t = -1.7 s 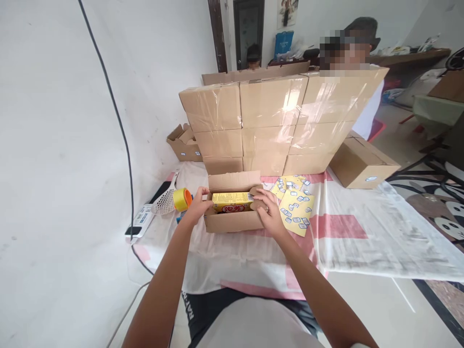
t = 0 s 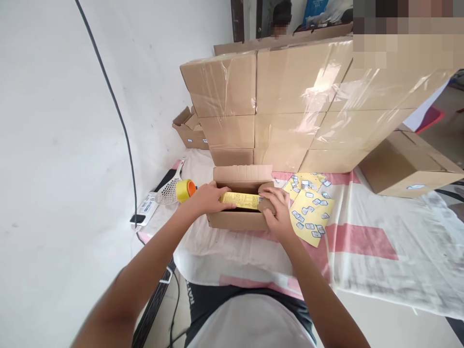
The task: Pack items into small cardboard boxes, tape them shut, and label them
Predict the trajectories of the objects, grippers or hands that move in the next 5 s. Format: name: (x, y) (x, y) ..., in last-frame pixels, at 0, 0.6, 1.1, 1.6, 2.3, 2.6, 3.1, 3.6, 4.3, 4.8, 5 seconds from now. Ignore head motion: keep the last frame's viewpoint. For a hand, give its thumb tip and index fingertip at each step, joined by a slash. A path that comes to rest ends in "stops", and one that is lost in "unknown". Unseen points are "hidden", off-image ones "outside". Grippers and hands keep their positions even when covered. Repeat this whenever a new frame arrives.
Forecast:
small cardboard box: (241, 208) (240, 202) (242, 211) (246, 197) (244, 198) (243, 199) (242, 202) (239, 199) (235, 203) (230, 204) (231, 205)
used strip of clear tape: hidden hidden hidden (240, 198) (240, 198) (240, 198) (240, 201) (233, 197) (219, 214) (219, 240) (215, 260)
left hand: (236, 206)/(232, 193) (217, 190)/(226, 184) (226, 228)/(230, 203) (225, 191)/(223, 183) (242, 209)/(244, 200) (249, 203)/(237, 193) (239, 201)/(233, 200) (228, 200)/(227, 209) (211, 217)/(215, 224) (216, 252)/(219, 263) (213, 261)/(214, 274)
right hand: (268, 207)/(259, 198) (267, 204)/(263, 190) (278, 180)/(269, 172) (271, 186)/(275, 169) (267, 192)/(271, 177) (266, 210)/(277, 183) (253, 224)/(263, 187) (253, 219)/(248, 204) (251, 215)/(248, 203) stops

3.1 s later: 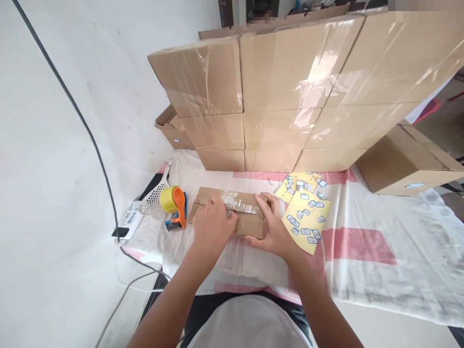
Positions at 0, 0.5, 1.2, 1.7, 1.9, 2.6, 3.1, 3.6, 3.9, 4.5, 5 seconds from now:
small cardboard box: (232, 213) (229, 210) (224, 214) (218, 216) (219, 217) (219, 213) stops
used strip of clear tape: (229, 213) (220, 210) (204, 229) (209, 254) (205, 276) (228, 282) (271, 274) (277, 269) (277, 270) (330, 219) (364, 190)
left hand: (228, 212)/(222, 211) (214, 213)/(214, 224) (196, 234)/(201, 241) (205, 269)/(209, 281) (203, 277)/(204, 292) (212, 290)/(220, 292) (261, 288)/(278, 289) (269, 271)/(270, 260) (269, 266)/(272, 268) (257, 267)/(264, 253) (242, 265)/(251, 259)
right hand: (244, 238)/(254, 196) (243, 233)/(237, 216) (241, 228)/(237, 215) (240, 230)/(236, 218) (240, 228)/(237, 215) (241, 267)/(238, 241) (274, 269)/(275, 282) (286, 270)/(274, 274) (283, 276)/(274, 257) (333, 216)/(333, 215) (362, 191)/(360, 191)

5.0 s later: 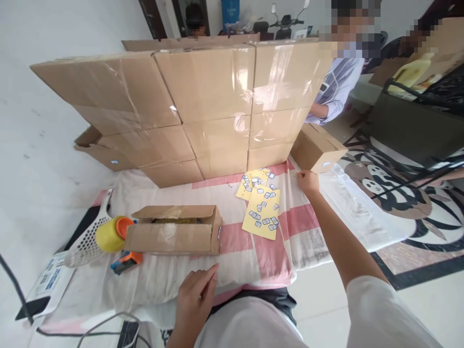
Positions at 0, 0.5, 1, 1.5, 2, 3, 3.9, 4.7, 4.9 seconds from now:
small cardboard box: (174, 230) (174, 230) (174, 230) (185, 233) (182, 232) (179, 234) (172, 232) stops
used strip of clear tape: (298, 174) (300, 174) (305, 181) (312, 188) stops
used scrap of clear tape: hidden hidden hidden hidden (188, 218) (183, 218) (185, 229) (260, 235) (259, 240)
left hand: (212, 277)/(220, 267) (157, 259)/(163, 252) (145, 224)/(149, 217) (182, 215)/(173, 224) (179, 217)/(178, 227) (176, 214)/(176, 226) (170, 233)/(172, 242) (253, 243)/(259, 235) (255, 236)/(259, 238)
right hand: (298, 175)/(297, 176) (300, 176)/(298, 174) (296, 171)/(295, 172) (197, 220)/(197, 209) (199, 219)/(200, 215) (194, 220)/(182, 214) (185, 235)/(180, 236) (256, 235)/(261, 236) (259, 244)/(262, 244)

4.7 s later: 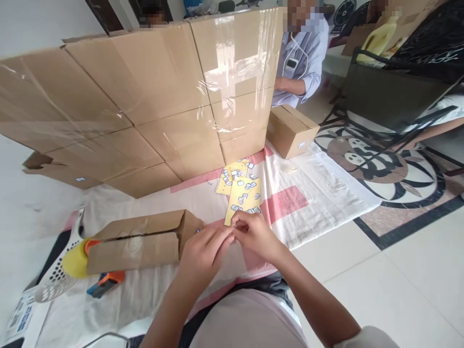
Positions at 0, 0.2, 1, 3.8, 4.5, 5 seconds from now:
orange and blue tape dispenser with yellow roll: (88, 266) (88, 266) (88, 266) (73, 275) outside (84, 335)
used scrap of clear tape: (234, 228) (234, 233) (289, 169) hidden hidden hidden
left hand: (226, 239)/(232, 229) (229, 230)/(235, 232) (233, 256)/(239, 258) (88, 278)/(52, 289) outside outside
right hand: (232, 229)/(236, 229) (234, 238)/(238, 238) (292, 173)/(288, 172) (263, 192)/(263, 188) (69, 310)/(74, 334) unknown

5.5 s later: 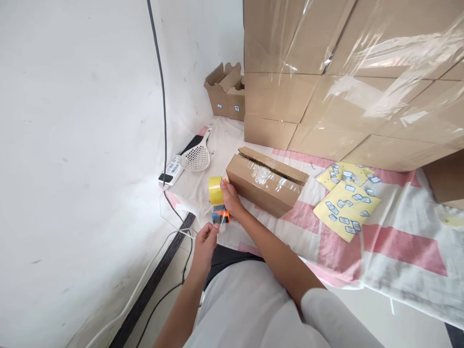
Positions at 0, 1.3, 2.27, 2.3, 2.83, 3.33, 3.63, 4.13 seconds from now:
orange and blue tape dispenser with yellow roll: (218, 198) (217, 197) (218, 196) (217, 196) (217, 197) (218, 211) (218, 221) hidden
fresh strip of clear tape: (217, 222) (215, 236) (217, 243) (217, 243) (217, 249) (220, 248) (208, 247) (204, 265)
left hand: (219, 223)/(214, 237) (217, 248)/(212, 263) (219, 261)/(214, 277) (219, 261)/(214, 277) (217, 272)/(212, 288) (216, 262)/(212, 278) (209, 251)/(206, 260) (200, 280)/(194, 300)

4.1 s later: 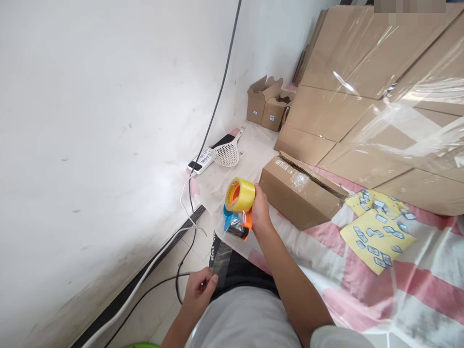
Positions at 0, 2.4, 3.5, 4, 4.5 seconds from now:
orange and blue tape dispenser with yellow roll: hidden (227, 225) (255, 155) stops
fresh strip of clear tape: (222, 259) (199, 247) (207, 250) (237, 240) (275, 229)
left hand: (217, 273)/(207, 292) (193, 254)/(186, 266) (206, 250)/(198, 266) (230, 237)/(220, 252) (257, 223)/(250, 232)

